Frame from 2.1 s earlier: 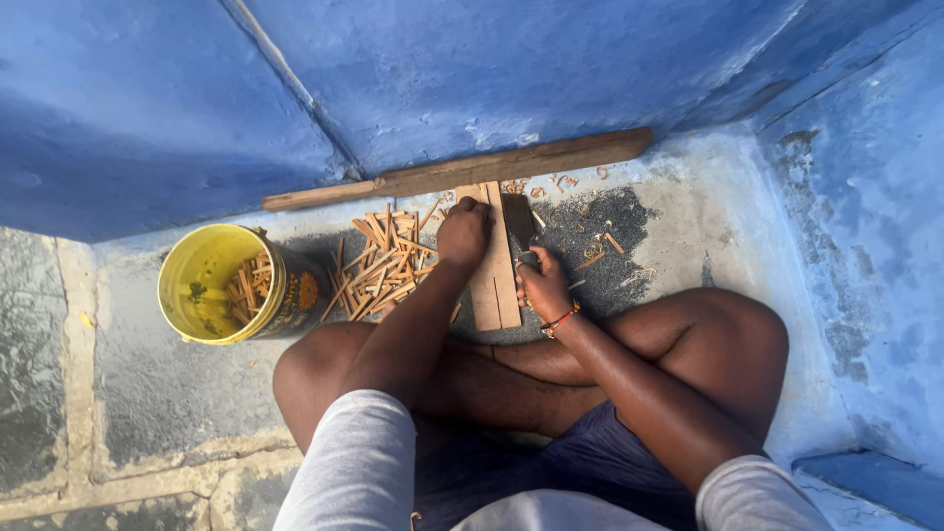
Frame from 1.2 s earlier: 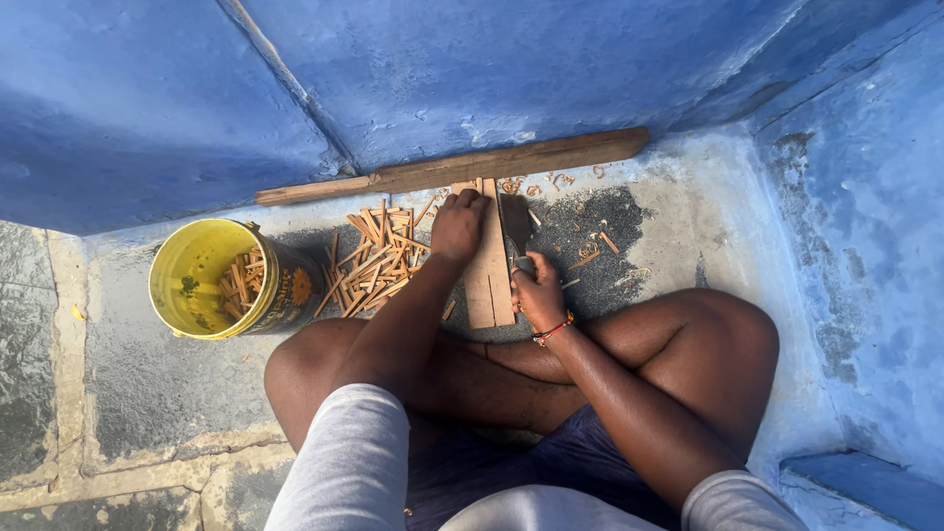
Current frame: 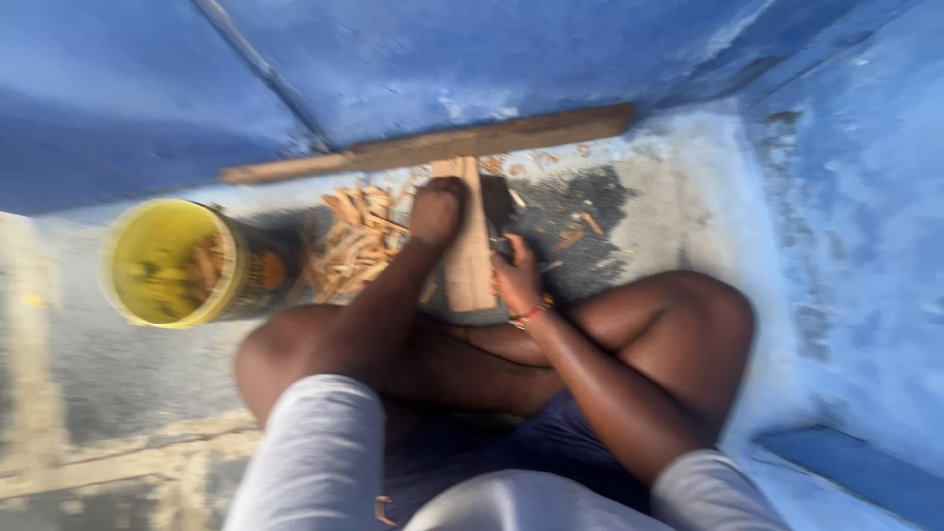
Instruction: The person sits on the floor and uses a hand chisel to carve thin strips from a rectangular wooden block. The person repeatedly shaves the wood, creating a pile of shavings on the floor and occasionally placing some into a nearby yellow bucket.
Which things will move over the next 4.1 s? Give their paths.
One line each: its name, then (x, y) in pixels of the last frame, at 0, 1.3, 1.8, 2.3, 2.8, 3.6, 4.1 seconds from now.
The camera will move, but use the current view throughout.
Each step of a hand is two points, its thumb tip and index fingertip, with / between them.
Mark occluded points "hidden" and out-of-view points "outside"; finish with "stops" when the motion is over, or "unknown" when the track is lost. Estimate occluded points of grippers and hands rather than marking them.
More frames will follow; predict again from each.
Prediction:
wide metal chisel: (500, 226) (491, 237) (479, 225) (479, 217) (477, 228) (478, 217) (473, 210)
left hand: (453, 199)/(459, 191) (487, 243)/(491, 191) (479, 244)/(474, 192) (476, 228)/(470, 184) (475, 235)/(472, 194) (478, 231)/(472, 186) (463, 225)/(453, 173)
right hand: (490, 254)/(496, 234) (484, 264)/(493, 233) (482, 247)/(488, 229) (481, 249)/(481, 224) (481, 258)/(479, 231) (479, 247)/(482, 228) (474, 237)/(478, 210)

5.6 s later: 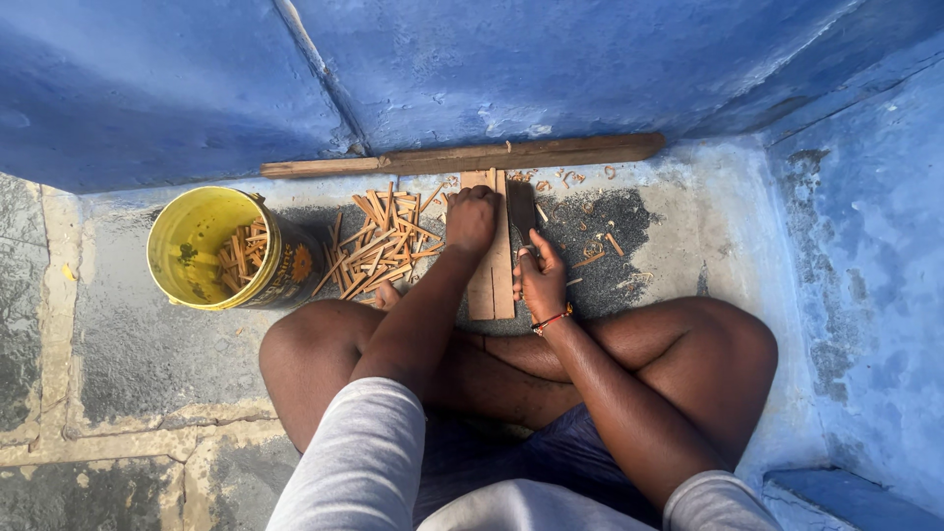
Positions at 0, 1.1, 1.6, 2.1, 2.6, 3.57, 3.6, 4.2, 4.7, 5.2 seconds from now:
wide metal chisel: (525, 230) (520, 245) (509, 240) (509, 226) (505, 222) (512, 239) (514, 242) (517, 241) (525, 240) (514, 238)
left hand: (491, 206)/(496, 202) (514, 259)/(523, 219) (510, 257)/(512, 217) (507, 245)/(509, 200) (505, 247)/(507, 201) (495, 229)/(496, 193) (493, 223)/(493, 191) (487, 184)/(499, 167) (488, 191)/(500, 181) (481, 191)/(490, 176)
right hand: (520, 254)/(529, 231) (513, 269)/(521, 241) (511, 269)/(511, 245) (511, 255)/(514, 234) (508, 261)/(511, 241) (510, 263)/(518, 241) (512, 267)/(519, 245) (517, 269)/(522, 249) (520, 266)/(530, 247) (507, 268)/(517, 244)

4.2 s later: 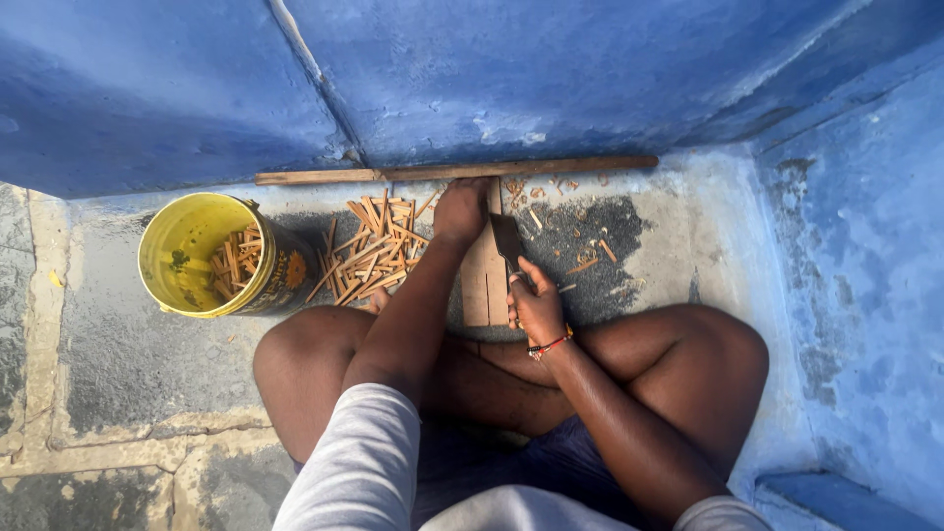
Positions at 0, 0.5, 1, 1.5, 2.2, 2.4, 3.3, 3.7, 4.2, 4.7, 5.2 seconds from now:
wide metal chisel: (510, 252) (518, 251) (507, 249) (486, 258) (491, 256) (497, 254) (564, 297) (534, 267) (530, 266) (494, 249) (486, 230)
small thin wooden strip: hidden (483, 191) (481, 189) (471, 206) (437, 199) (423, 208) hidden hidden hidden hidden hidden
left hand: (479, 196)/(491, 179) (480, 202)/(492, 192) (474, 204)/(482, 188) (470, 229)/(479, 216) (442, 216)/(437, 208) (423, 230)/(418, 217) (452, 273)/(450, 262) (461, 319)/(457, 309) (469, 286)/(461, 288) (475, 284)/(462, 283) (463, 286)/(462, 284)
right hand: (511, 280)/(515, 260) (513, 277)/(522, 257) (501, 279)/(510, 255) (486, 291)/(492, 264) (489, 288)/(497, 260) (497, 289)/(505, 260) (556, 341)/(572, 303) (531, 311)/(543, 278) (528, 309)/(537, 277) (491, 274)/(500, 252) (483, 257)/(493, 235)

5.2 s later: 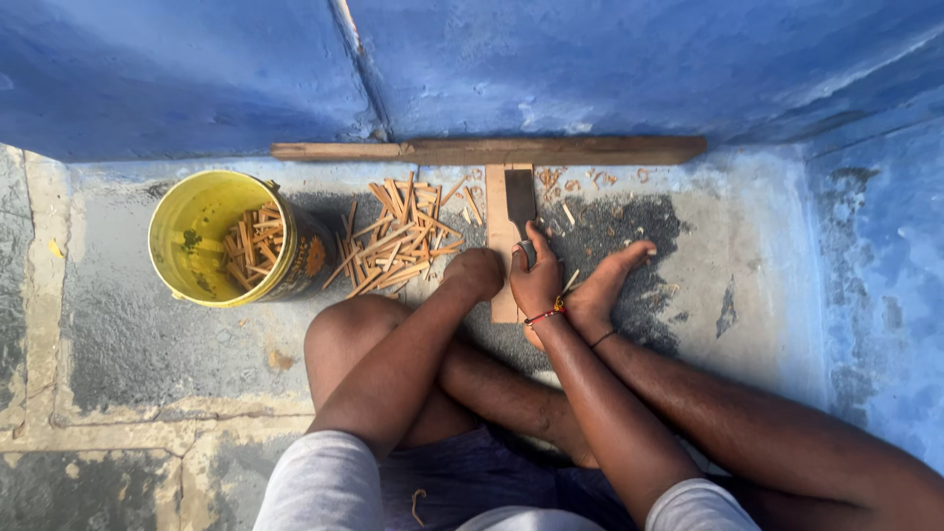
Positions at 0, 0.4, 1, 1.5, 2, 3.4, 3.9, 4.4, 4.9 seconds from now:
wide metal chisel: (522, 217) (523, 217) (523, 218) (529, 215) (539, 220) (519, 240) (519, 241) (527, 257) (518, 252)
long wooden plank: (490, 150) (490, 150) (490, 150) (490, 150) (490, 150) (505, 156) (577, 158) (636, 162) (631, 155)
left hand: (491, 274)/(489, 272) (492, 271)/(490, 270) (488, 286)/(489, 284) (487, 281)/(487, 288) (483, 277)/(482, 277) (428, 161)/(410, 144) (503, 164)/(490, 152) (562, 163)/(552, 151) (547, 157)/(540, 148)
right hand: (517, 246)/(529, 223) (515, 246)/(530, 221) (515, 245)/(530, 219) (523, 247)/(536, 221) (532, 259)/(545, 233) (512, 276)/(525, 252) stops

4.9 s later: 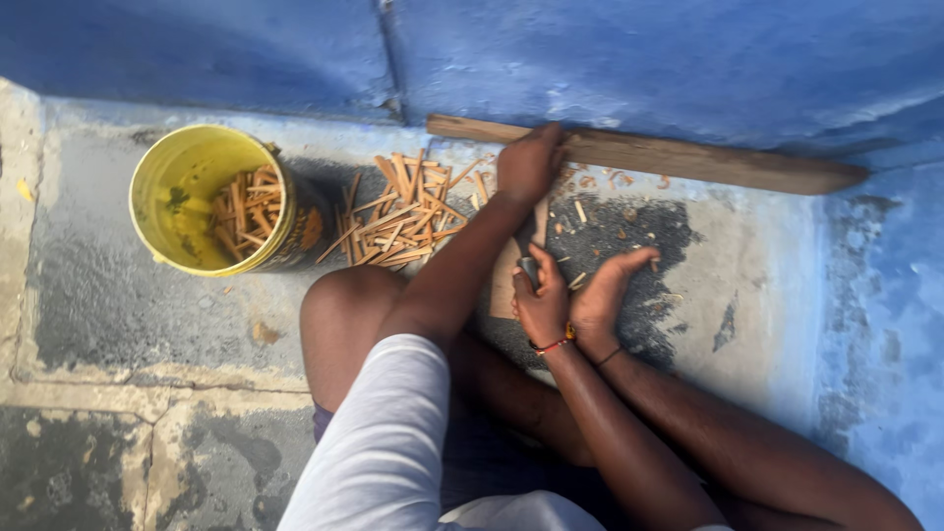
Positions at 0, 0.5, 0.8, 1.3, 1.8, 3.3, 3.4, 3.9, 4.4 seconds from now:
wide metal chisel: (525, 245) (541, 228) (558, 223) (606, 208) (589, 214) (788, 297) (785, 294) (781, 299) (770, 279)
flat rectangular wooden block: (518, 243) (518, 243) (518, 243) (518, 243) (531, 226) (585, 238) (567, 245) (659, 246) (554, 232)
left hand: (565, 148)/(558, 137) (506, 162)/(512, 122) (513, 165)/(526, 125) (522, 180)/(526, 128) (559, 274)/(529, 214) (599, 301)/(599, 257) (584, 308)/(581, 261) (666, 292)/(675, 256) (582, 293)/(558, 242)
right hand: (514, 271)/(528, 245) (527, 263)/(539, 241) (544, 260)/(557, 239) (583, 231)/(597, 218) (566, 239)/(579, 223) (750, 295)/(772, 299) (743, 292)/(765, 296) (742, 295)/(767, 298) (732, 283)/(754, 284)

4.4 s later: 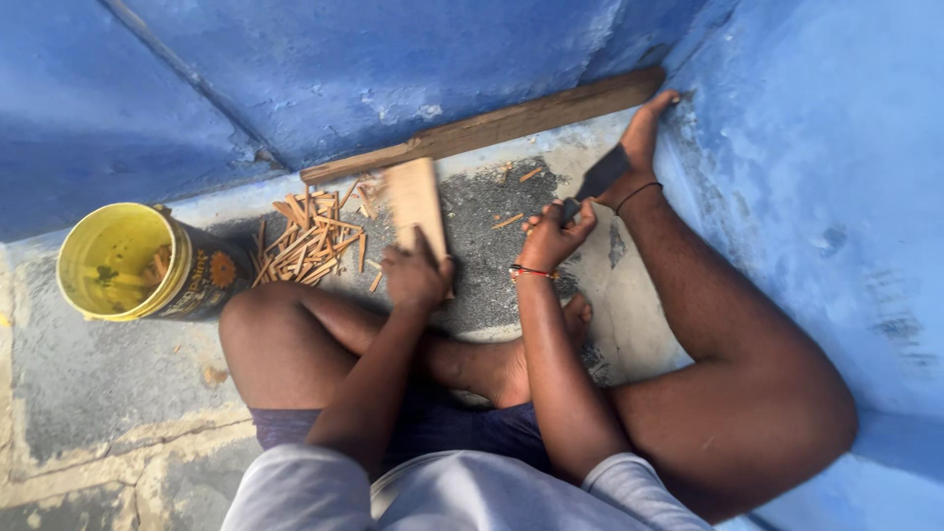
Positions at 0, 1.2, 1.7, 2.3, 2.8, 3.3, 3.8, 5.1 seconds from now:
wide metal chisel: (588, 187) (551, 187) (524, 198) (466, 205) (455, 219) (499, 177) (556, 168) (502, 215)
flat rectangular wooden block: (419, 223) (482, 212) (480, 208) (465, 215) (465, 215) (465, 215) (473, 240) (467, 217)
left hand: (448, 262)/(412, 226) (517, 243)/(478, 203) (505, 223)/(464, 190) (237, 488)/(217, 469) (258, 482)/(225, 483) (389, 225)/(371, 198) (499, 313)/(496, 257) (494, 288)/(488, 232)
right hand: (557, 203)/(583, 198) (527, 214)/(550, 202) (507, 227)/(528, 208) (464, 239)/(478, 216) (463, 261)/(474, 236) (486, 219)/(498, 206) (536, 219)/(546, 207) (499, 259)/(506, 246)

